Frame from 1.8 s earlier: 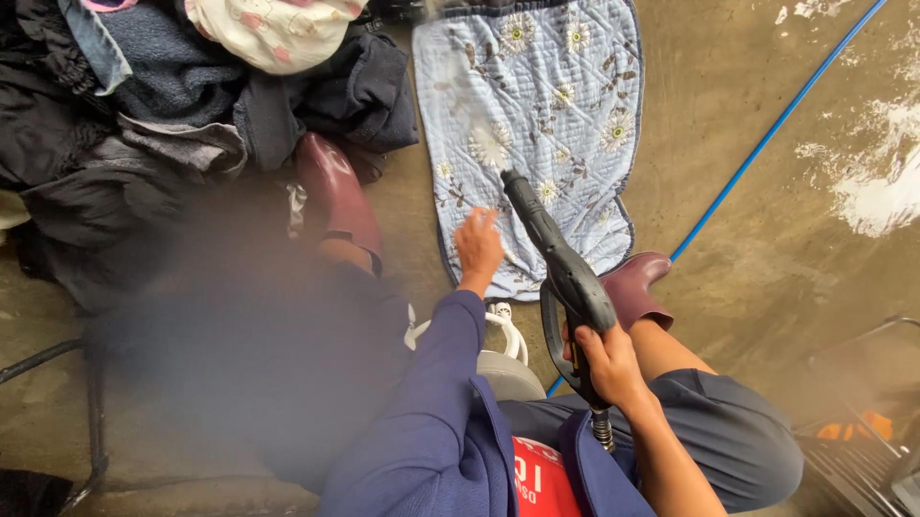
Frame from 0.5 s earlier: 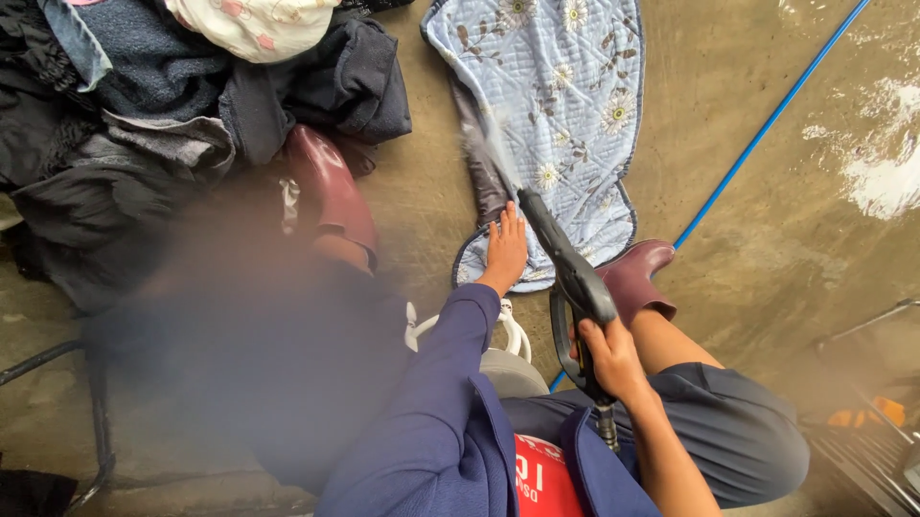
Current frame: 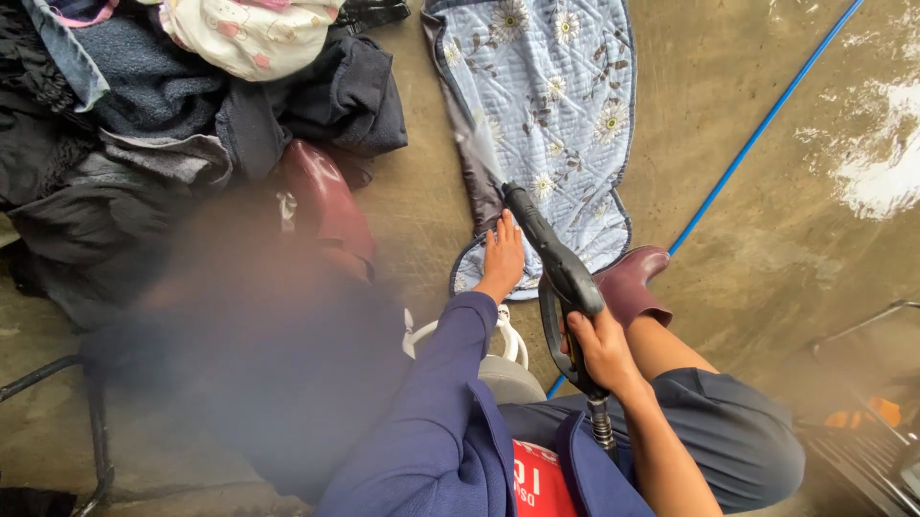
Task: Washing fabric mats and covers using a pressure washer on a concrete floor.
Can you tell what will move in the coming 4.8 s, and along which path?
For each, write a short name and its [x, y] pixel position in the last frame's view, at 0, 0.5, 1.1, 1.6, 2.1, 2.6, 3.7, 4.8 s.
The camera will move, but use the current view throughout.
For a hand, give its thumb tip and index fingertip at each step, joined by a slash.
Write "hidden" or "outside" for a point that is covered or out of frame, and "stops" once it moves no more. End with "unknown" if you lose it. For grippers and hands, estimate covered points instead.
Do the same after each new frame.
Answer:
blue floral quilted cover with grey backing: [539, 141] [538, 152] [536, 168] [544, 152] [544, 165] outside [524, 87] [524, 87]
black pressure washer spray gun: [563, 276] [622, 233] [651, 243] [625, 232] [625, 232] [625, 232] [633, 236] [668, 294]
left hand: [517, 242]/[517, 224] [500, 222]/[497, 201] [461, 107]/[450, 78] [465, 155]/[465, 147] [429, 57]/[436, 46] unknown
right hand: [569, 315]/[569, 322] [620, 265]/[618, 250] [628, 242]/[671, 201] [572, 46]/[581, 4] [629, 97]/[636, 88] outside [601, 260]/[624, 229] [667, 333]/[669, 327]

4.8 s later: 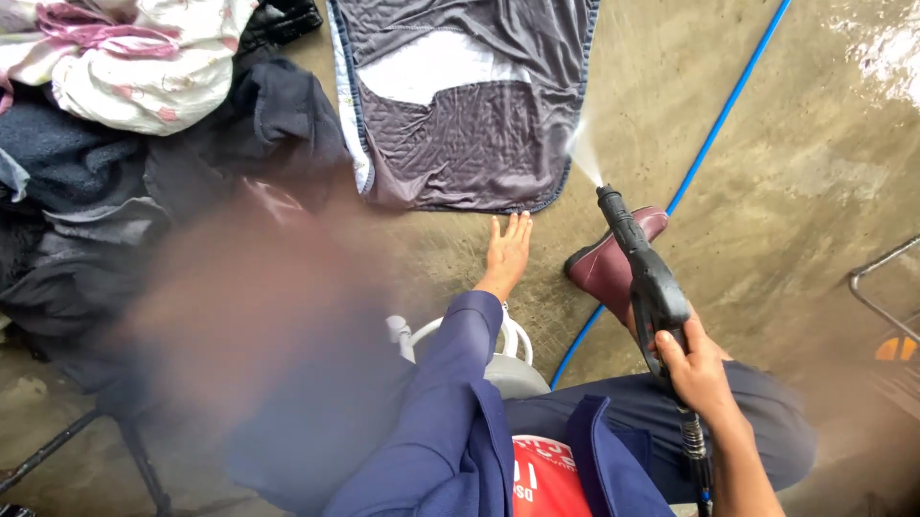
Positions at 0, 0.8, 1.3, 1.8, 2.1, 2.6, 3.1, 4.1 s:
black pressure washer spray gun: [650, 287] [598, 310] [581, 322] [528, 331] [501, 339] [514, 327] [527, 329] [534, 325]
left hand: [521, 241]/[530, 222] [522, 249]/[531, 224] [526, 248]/[532, 224] [514, 230]/[521, 205] [516, 252]/[506, 207] [522, 254]/[509, 211] [520, 249]/[509, 219] [526, 254]/[507, 222]
right hand: [654, 328]/[659, 319] [622, 373]/[630, 326] [605, 379]/[610, 332] [564, 387]/[562, 334] [536, 392]/[528, 336] [544, 382]/[543, 329] [556, 383]/[560, 331] [555, 371]/[558, 323]

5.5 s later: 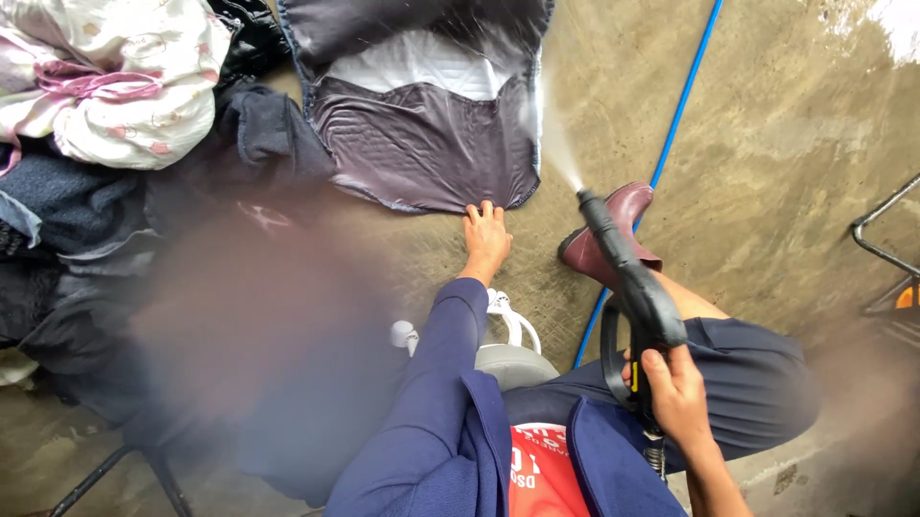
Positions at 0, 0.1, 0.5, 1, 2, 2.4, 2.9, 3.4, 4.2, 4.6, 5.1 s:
blue floral quilted cover with grey backing: [424, 83] [425, 84] [421, 81] [422, 77] [438, 87] [432, 86] [437, 86] [440, 89] [449, 94] [450, 94] [443, 100]
black pressure washer spray gun: [638, 299] [625, 311] [635, 287] [650, 228] [580, 275] [506, 304] [516, 307] [669, 284] [677, 267] [653, 287] [651, 269]
left hand: [510, 235]/[496, 211] [509, 234]/[497, 212] [526, 218]/[525, 201] [550, 234]/[530, 199] [517, 246]/[510, 200] [516, 250]/[512, 205] [513, 250]/[514, 211] [506, 250]/[517, 221] [514, 262]/[517, 234] [517, 262]/[517, 235] [509, 231]/[509, 231]
right hand: [647, 352]/[637, 347] [636, 349]/[627, 352] [645, 331]/[633, 332] [653, 275]/[645, 270] [599, 331]/[608, 288] [542, 361]/[540, 306] [551, 365]/[548, 310] [678, 339]/[670, 333] [689, 323]/[685, 318] [666, 338]/[662, 316] [664, 312]/[654, 316]

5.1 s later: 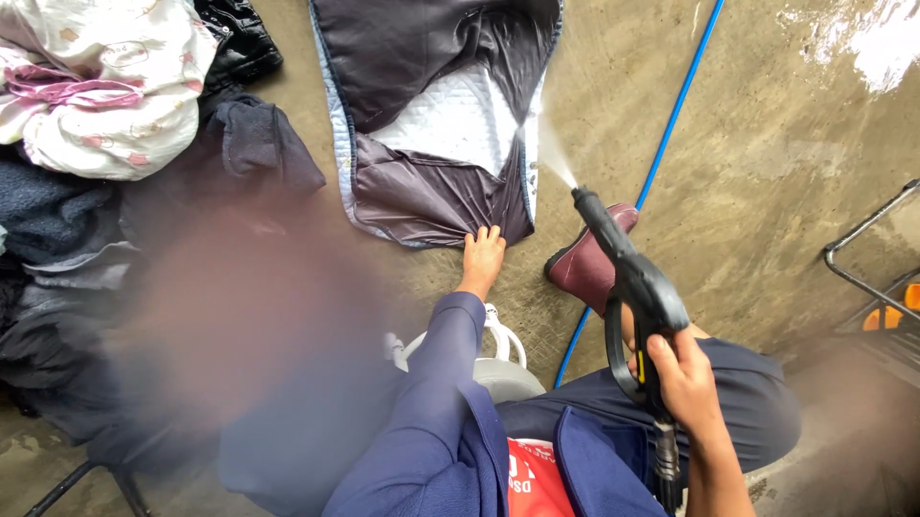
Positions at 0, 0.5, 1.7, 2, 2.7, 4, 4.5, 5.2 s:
blue floral quilted cover with grey backing: [437, 112] [444, 119] [464, 135] stops
black pressure washer spray gun: [641, 294] [661, 275] [615, 283] [563, 301] [561, 314] [539, 271] [515, 259] [575, 289]
left hand: [499, 245]/[499, 245] [516, 263]/[512, 265] [488, 221]/[480, 177] [471, 217]/[473, 190] [473, 231]/[472, 206] [443, 221]/[442, 187] [443, 216]/[446, 219] [459, 246]/[463, 236]
right hand: [653, 338]/[643, 342] [656, 324]/[657, 312] [630, 330]/[625, 326] [588, 358]/[587, 323] [589, 372]/[584, 369] [565, 333]/[563, 310] [537, 310]/[534, 293] [596, 350]/[582, 343]

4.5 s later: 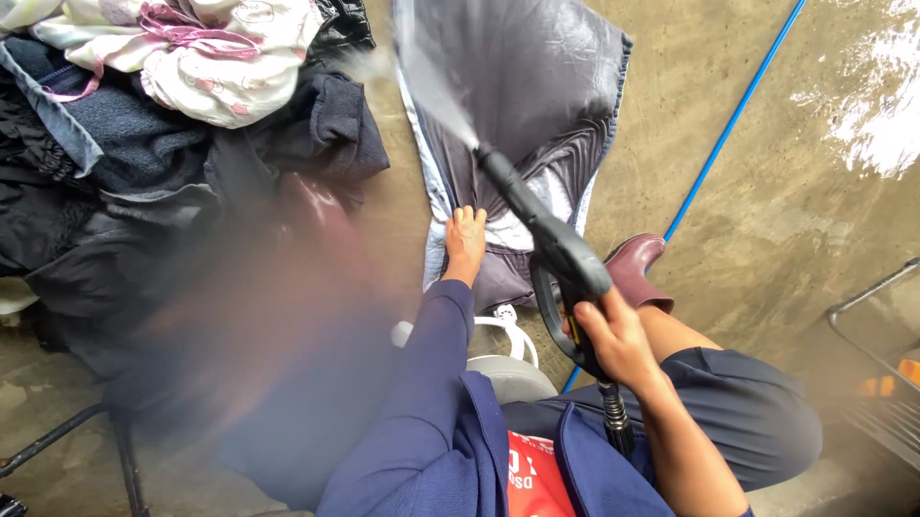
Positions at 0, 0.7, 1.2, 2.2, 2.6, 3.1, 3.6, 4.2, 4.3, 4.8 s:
blue floral quilted cover with grey backing: [509, 141] [503, 146] [499, 151] [499, 148] [499, 149] [490, 151] [495, 151] [502, 157] stops
black pressure washer spray gun: [561, 256] [613, 293] [573, 307] [574, 325] [621, 326] [647, 308] [676, 307] [668, 296] [665, 304] [629, 295]
left hand: [478, 218]/[481, 220] [487, 250]/[492, 240] [492, 257]/[497, 247] [494, 253]/[498, 238] [500, 246]/[508, 232] [522, 255]/[515, 222] [505, 247]/[509, 225] [510, 268]/[515, 269] [520, 250]/[529, 247] [538, 258]/[530, 235]
right hand: [576, 306]/[574, 291] [628, 351]/[613, 346] [591, 353]/[582, 349] [591, 369]/[586, 367] [635, 385]/[624, 371] [654, 366]/[641, 356] [679, 362]/[664, 355] [673, 356]/[659, 347] [673, 365]/[660, 360] [639, 349]/[632, 331]

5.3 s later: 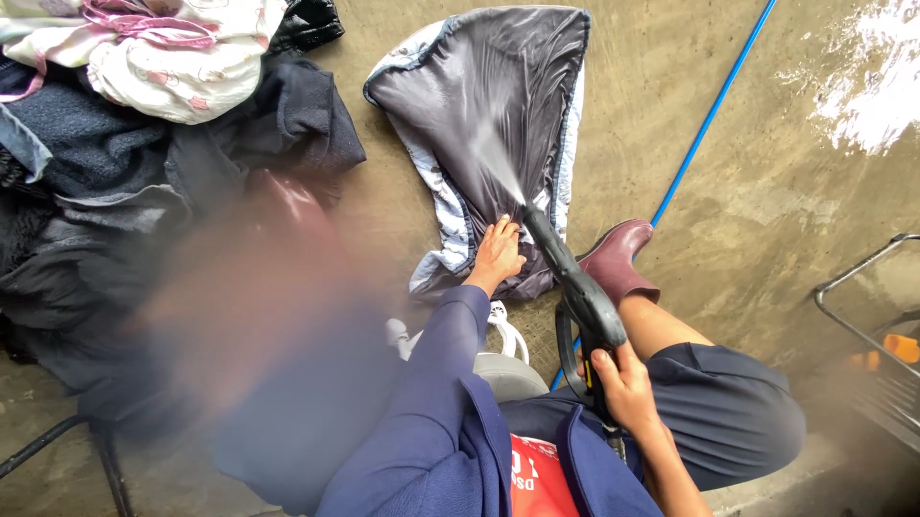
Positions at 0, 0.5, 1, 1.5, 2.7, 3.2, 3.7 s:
blue floral quilted cover with grey backing: [486, 144] [489, 143] [484, 154] [484, 157] [484, 182] stops
black pressure washer spray gun: [584, 302] [596, 293] [632, 285] [643, 284] [652, 240] [559, 250] [624, 273]
left hand: [525, 259]/[517, 230] [525, 261]/[517, 232] [525, 260]/[516, 236] [525, 259]/[514, 243] [502, 274]/[496, 272] [506, 273]/[498, 268] [481, 202]/[423, 192]
right hand: [598, 353]/[591, 346] [610, 343]/[601, 341] [634, 325]/[626, 318] [650, 323]/[641, 318] [660, 276]/[661, 272] [580, 304]/[585, 255] [628, 309]/[639, 275]

